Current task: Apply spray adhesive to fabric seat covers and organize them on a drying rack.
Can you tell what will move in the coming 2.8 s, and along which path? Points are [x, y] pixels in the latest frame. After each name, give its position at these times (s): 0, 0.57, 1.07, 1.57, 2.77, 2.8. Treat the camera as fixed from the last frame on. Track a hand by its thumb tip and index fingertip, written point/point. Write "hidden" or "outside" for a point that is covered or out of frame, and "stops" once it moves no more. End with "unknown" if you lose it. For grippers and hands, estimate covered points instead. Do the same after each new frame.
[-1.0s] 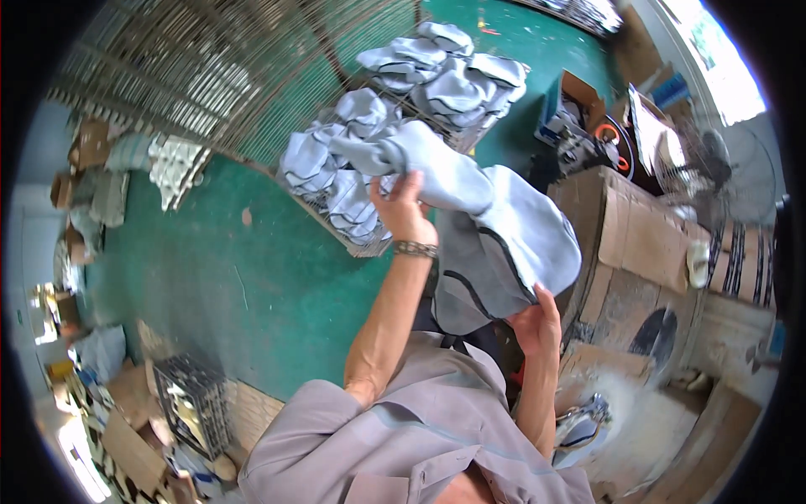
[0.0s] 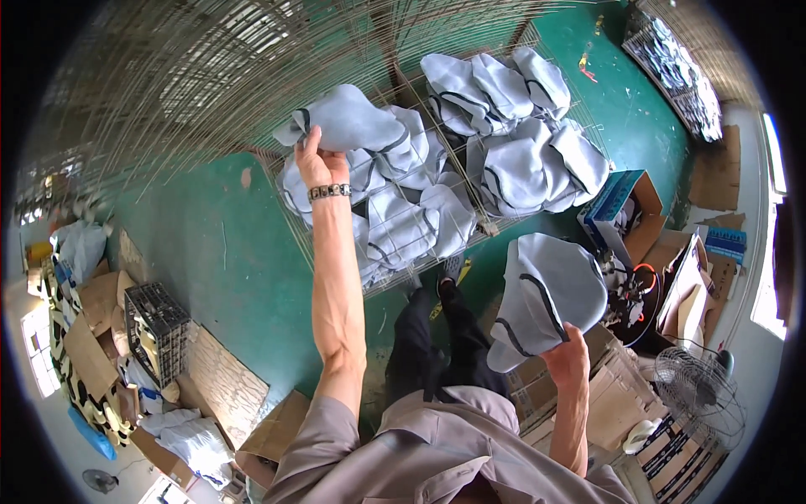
grey black-trimmed fabric cover: [349, 120] [386, 133] [385, 132] [401, 122] [459, 123] [450, 119]
grey black-trimmed fabric cover: [291, 130] [343, 144] [342, 143] [354, 142] [303, 219] [306, 209]
bunch of grey fabric covers: [545, 297] [453, 216] [405, 213] [390, 208] stops
left hand: [314, 131]/[306, 130] [374, 153]/[363, 156] [374, 150]/[361, 155] [353, 158]/[357, 161] [270, 200]/[272, 201] [272, 191]/[274, 191]
right hand: [568, 329]/[553, 319] [505, 276]/[489, 268] [440, 237]/[460, 235] [428, 129]/[429, 133] [475, 92]/[477, 101] [468, 88]/[469, 97]

